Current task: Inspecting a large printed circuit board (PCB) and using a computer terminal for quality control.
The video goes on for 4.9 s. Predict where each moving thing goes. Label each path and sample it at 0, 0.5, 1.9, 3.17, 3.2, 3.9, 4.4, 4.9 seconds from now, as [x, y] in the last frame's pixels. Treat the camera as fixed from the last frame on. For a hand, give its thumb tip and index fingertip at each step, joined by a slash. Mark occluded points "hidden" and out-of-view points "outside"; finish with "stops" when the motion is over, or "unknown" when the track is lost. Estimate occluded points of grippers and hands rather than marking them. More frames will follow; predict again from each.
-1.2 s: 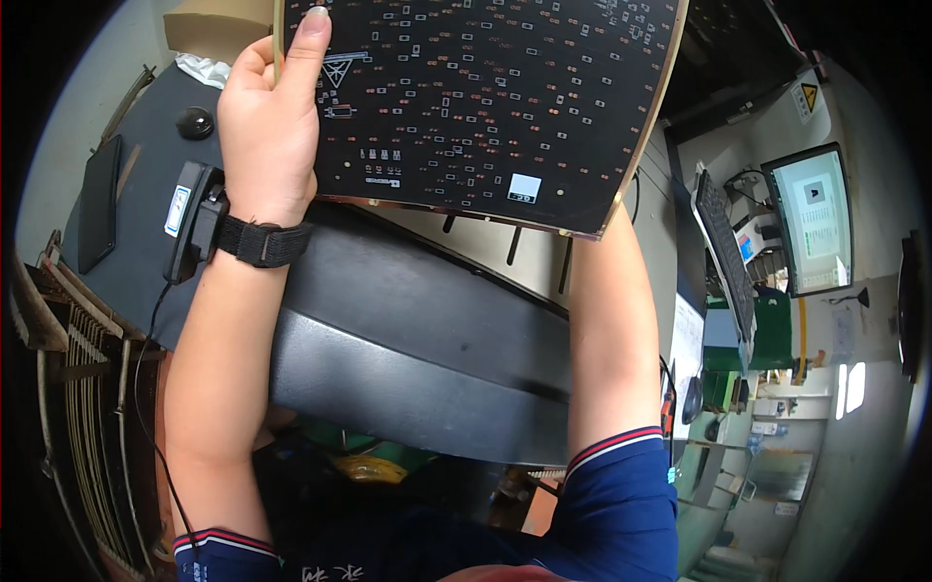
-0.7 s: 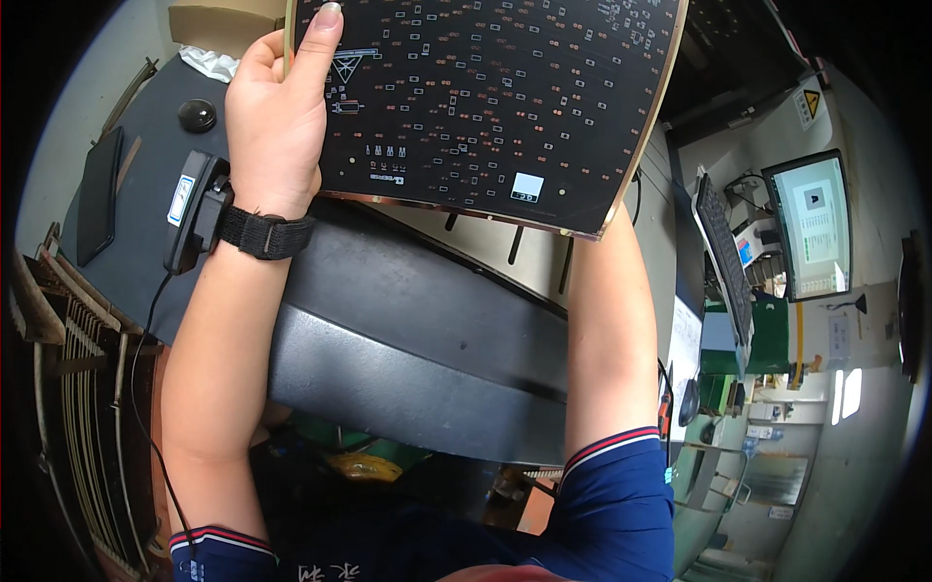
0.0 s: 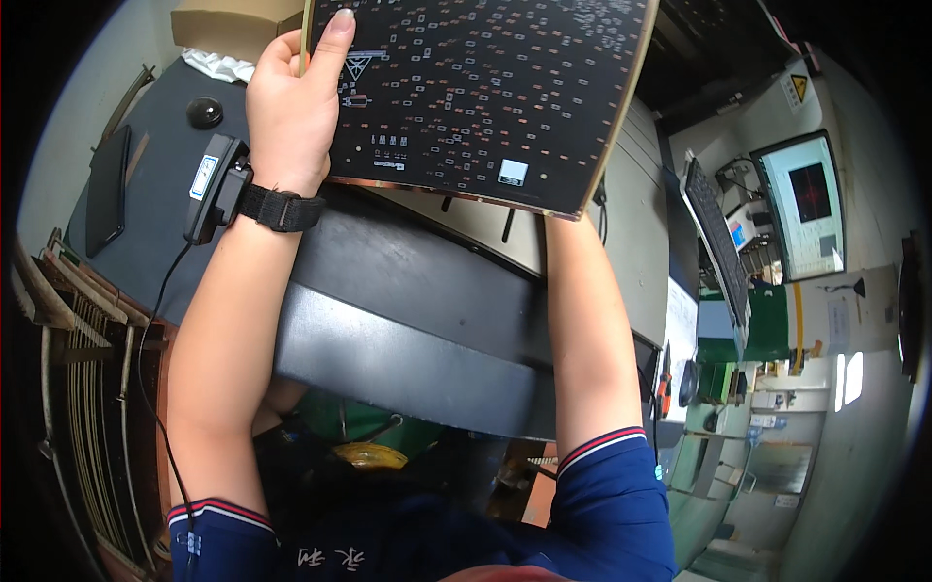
large black printed circuit board: [478, 84] [551, 99] [676, 530] outside outside outside outside outside
left hand: [342, 22]/[338, 36] [404, 85]/[404, 88] [624, 559]/[653, 500] [688, 557]/[691, 560] [686, 559]/[691, 561] outside outside outside
right hand: [520, 129]/[534, 116] [631, 316]/[593, 287] [659, 568]/[669, 535] outside outside outside outside outside

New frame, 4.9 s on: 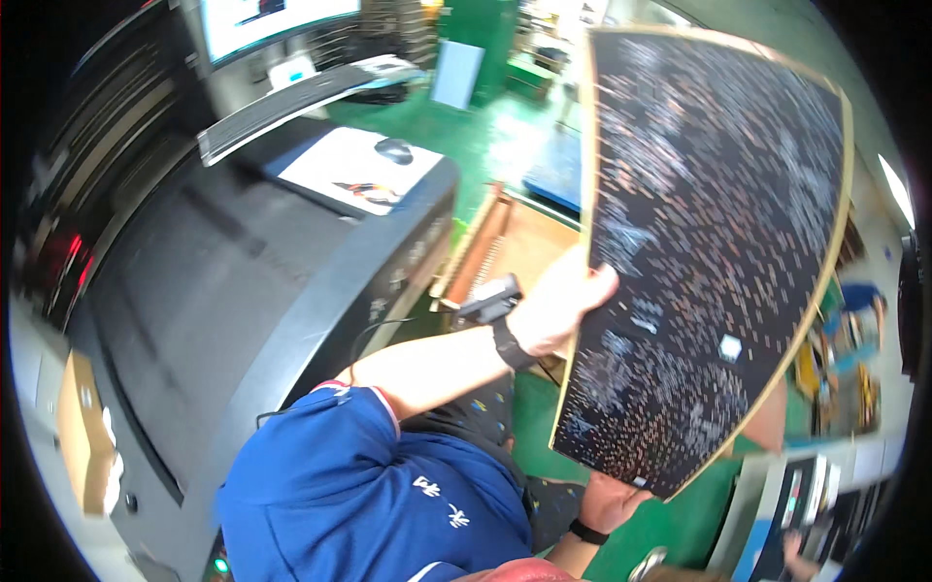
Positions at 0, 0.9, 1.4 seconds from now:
large black printed circuit board: [699, 255] [606, 235] [228, 425]
left hand: [619, 272]/[624, 254] [560, 347]/[555, 346] [313, 580]/[294, 518]
right hand: [650, 493]/[649, 449] [684, 409]/[652, 382] [590, 389]/[554, 401]

